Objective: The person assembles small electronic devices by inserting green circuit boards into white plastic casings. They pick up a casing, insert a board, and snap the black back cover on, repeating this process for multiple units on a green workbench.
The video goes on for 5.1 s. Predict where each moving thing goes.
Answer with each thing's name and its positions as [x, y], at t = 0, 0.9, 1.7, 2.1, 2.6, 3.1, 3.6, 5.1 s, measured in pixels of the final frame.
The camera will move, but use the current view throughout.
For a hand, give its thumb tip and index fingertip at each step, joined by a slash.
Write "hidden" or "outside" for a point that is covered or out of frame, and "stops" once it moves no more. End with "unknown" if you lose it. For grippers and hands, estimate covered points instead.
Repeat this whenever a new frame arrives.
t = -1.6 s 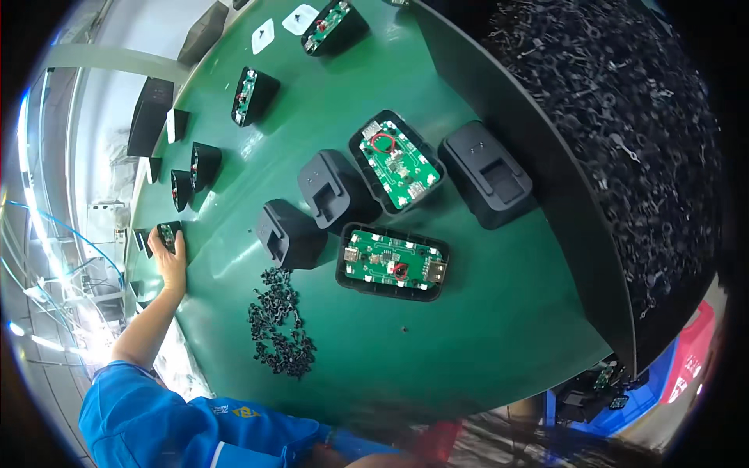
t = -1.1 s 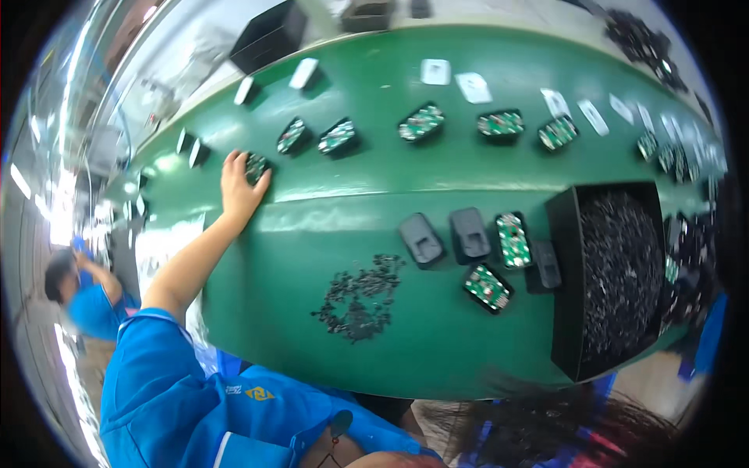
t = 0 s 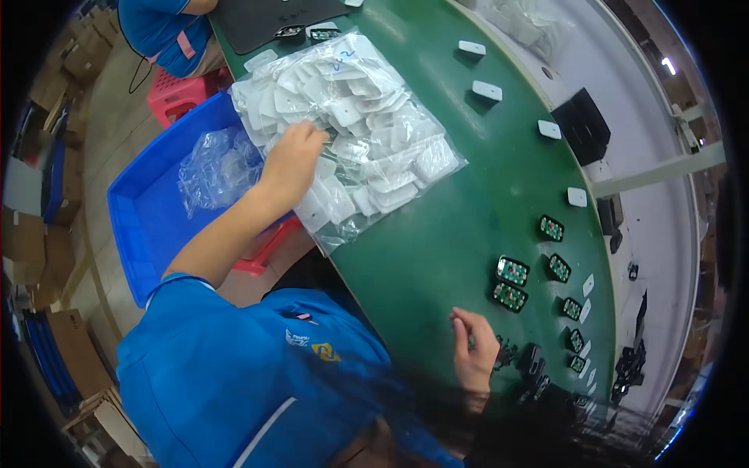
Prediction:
white plastic cover: hidden [455, 286] [471, 314] [470, 313] [493, 320] [492, 320] [488, 319] [478, 316]
left hand: [325, 152]/[332, 140] [448, 280]/[448, 281] [461, 311]/[475, 311] [458, 310]/[470, 318] [468, 329]/[490, 330] [473, 327]/[488, 324] [470, 318]/[473, 314] [467, 315]/[467, 312]
right hand: [457, 322]/[458, 313] [519, 330]/[523, 327] [487, 342]/[492, 342] [488, 338]/[496, 337] [483, 335]/[478, 331] [484, 337]/[480, 333] [481, 330]/[488, 332] [473, 320]/[488, 319]

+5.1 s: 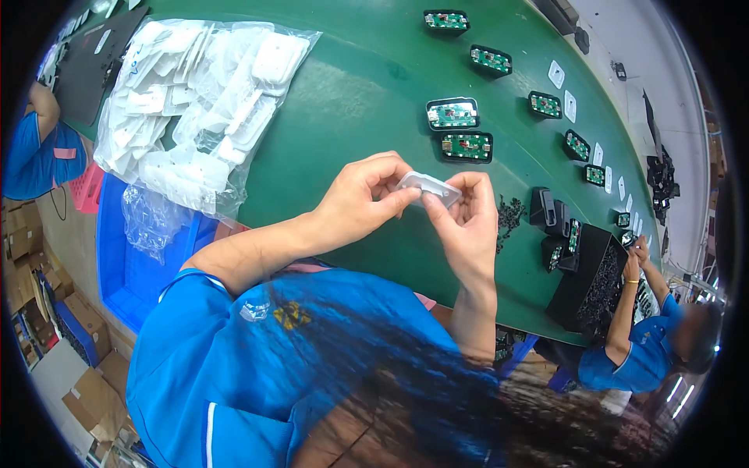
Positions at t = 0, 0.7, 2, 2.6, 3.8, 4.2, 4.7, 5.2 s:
white plastic cover: [429, 188] [390, 164] [328, 116] [288, 129] outside outside outside outside
black case with green circuit board: [446, 21] [446, 21] [379, 64] [317, 116] [373, 12] [358, 10] [341, 1] [341, 1]
left hand: [412, 195]/[413, 190] [373, 152]/[386, 148] [327, 136]/[343, 98] [292, 132]/[314, 95] [361, 4]/[356, 6] [334, 1]/outside [426, 153]/[427, 121] [181, 143]/[170, 130]
right hand: [426, 196]/[446, 185] [400, 168]/[419, 163] [394, 77]/[399, 48] [358, 127]/[342, 93] [509, 51]/[508, 46] [499, 132]/[511, 116] [480, 217]/[495, 206] [478, 217]/[481, 214]

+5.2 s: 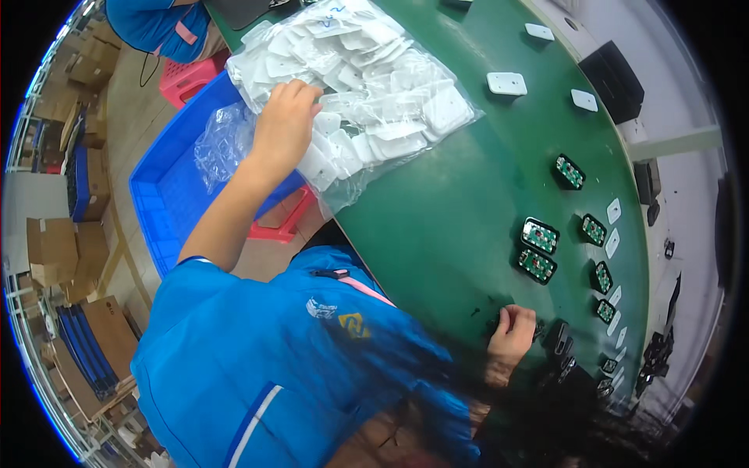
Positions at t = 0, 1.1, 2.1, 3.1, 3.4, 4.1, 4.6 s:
white plastic cover: hidden [518, 274] [502, 282] [506, 277] [508, 281] [491, 278] [478, 262]
left hand: [323, 111]/[321, 95] [499, 291]/[518, 288] [489, 282]/[501, 271] [492, 266]/[497, 267] [491, 273]/[495, 271] [471, 270]/[474, 268] [463, 248]/[462, 247]
right hand: [506, 311]/[510, 309] [517, 296]/[534, 281] [528, 293]/[530, 292] [497, 286]/[500, 291] [499, 286]/[499, 292] [481, 282]/[486, 293] [473, 267]/[478, 271]

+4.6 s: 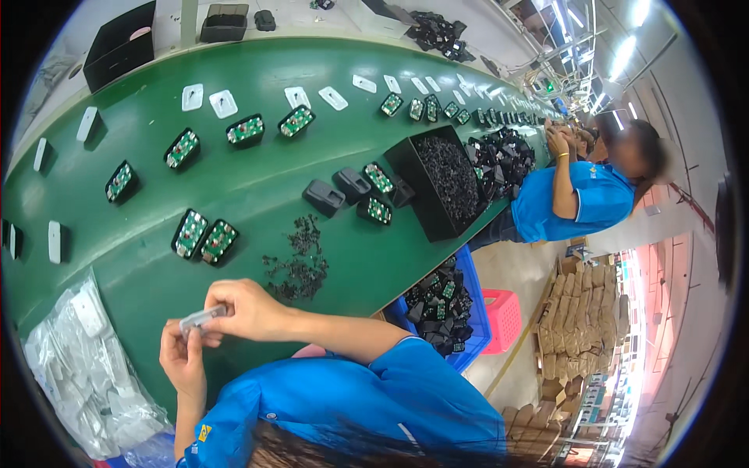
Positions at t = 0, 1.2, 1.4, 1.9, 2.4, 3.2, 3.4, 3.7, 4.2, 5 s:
white plastic cover: [204, 318] [166, 302] [162, 300] [157, 314] [155, 331] [169, 314] [144, 279] [106, 195] [97, 205] [79, 222]
black case with green circuit board: [121, 181] [116, 189] [124, 219] [158, 252] [157, 309] [164, 295] [137, 267] [118, 201] [107, 210] [98, 222]
black case with green circuit board: [181, 149] [181, 149] [181, 149] [181, 149] [181, 149] [181, 149] [181, 149] [181, 149] [181, 149] [160, 156]
left hand: [192, 329]/[193, 327] [163, 312]/[154, 285] [172, 314]/[153, 294] [164, 327]/[138, 302] [149, 341]/[127, 318] [160, 316]/[142, 298] [137, 282]/[122, 269] [102, 204]/[103, 204] [92, 210]/[71, 206] [159, 179]/[137, 155]
right hand: [207, 325]/[215, 315] [129, 194]/[114, 175] [126, 226]/[119, 198] [163, 256]/[147, 235] [175, 304]/[146, 296] [165, 299]/[146, 286] [152, 261]/[142, 240] [236, 177]/[233, 172] [240, 183]/[237, 171] [267, 205]/[271, 199]

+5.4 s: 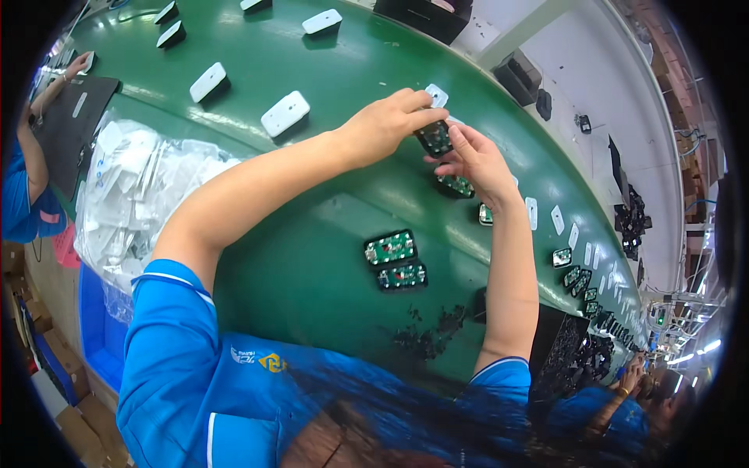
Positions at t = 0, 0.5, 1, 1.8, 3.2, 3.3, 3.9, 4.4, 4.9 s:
black case with green circuit board: [434, 137] [488, 111] [420, 104] [395, 106] [386, 97] [383, 95] [386, 96] [361, 76] [355, 75]
white plastic cover: [435, 95] [435, 95] [399, 114] [385, 117] [373, 109] [371, 106] [364, 82] [358, 64] [342, 61]
black case with green circuit board: [455, 185] [455, 185] [455, 185] [455, 185] [455, 185] [455, 185] [455, 185] [420, 157] [397, 169]
left hand: [409, 132]/[440, 113] [436, 111]/[425, 82] [376, 106]/[398, 92] [361, 103]/[389, 94] [347, 95]/[381, 85] [344, 94]/[378, 84] [369, 101]/[372, 89] [361, 63]/[352, 68] [410, 85]/[385, 62]
right hand: [453, 126]/[438, 129] [495, 112]/[495, 104] [427, 117]/[436, 91] [401, 118]/[406, 96] [397, 107]/[402, 87] [394, 107]/[400, 87] [391, 100]/[393, 83] [410, 163]/[417, 132] [406, 168]/[411, 143]

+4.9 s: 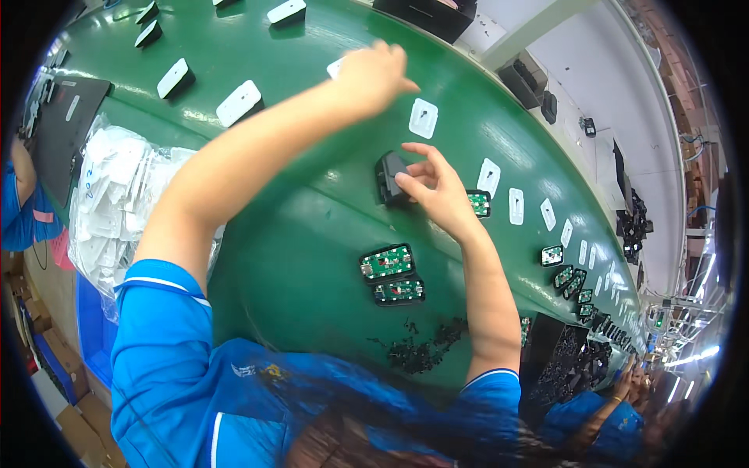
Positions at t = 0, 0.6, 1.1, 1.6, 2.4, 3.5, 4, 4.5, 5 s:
black case with green circuit board: [393, 178] [411, 172] [400, 134] [391, 136] [405, 115] [342, 115] stops
white plastic cover: [423, 118] [412, 123] [392, 145] [395, 137] [400, 125] [340, 101] stops
black case with green circuit board: [477, 204] [477, 204] [477, 204] [477, 204] [477, 204] [502, 247] [496, 247] [479, 193] [460, 185]
white plastic cover: [488, 177] [488, 177] [488, 177] [488, 177] [488, 177] [498, 183] [493, 163] [460, 188] hidden
left hand: [407, 85]/[381, 59] [394, 126]/[402, 112] [357, 128]/[400, 115] [369, 129]/[395, 116] [389, 120]/[387, 100] [468, 172]/[447, 135] [463, 161]/[460, 133] [425, 167]/[460, 150] [396, 161]/[437, 159]
right hand: [403, 176]/[408, 148] [417, 183]/[424, 146] [410, 148]/[412, 119] [404, 147]/[400, 127] [406, 114]/[409, 101] [481, 231]/[494, 217] [481, 255]/[491, 222] [467, 197]/[475, 171] [452, 187]/[452, 163]

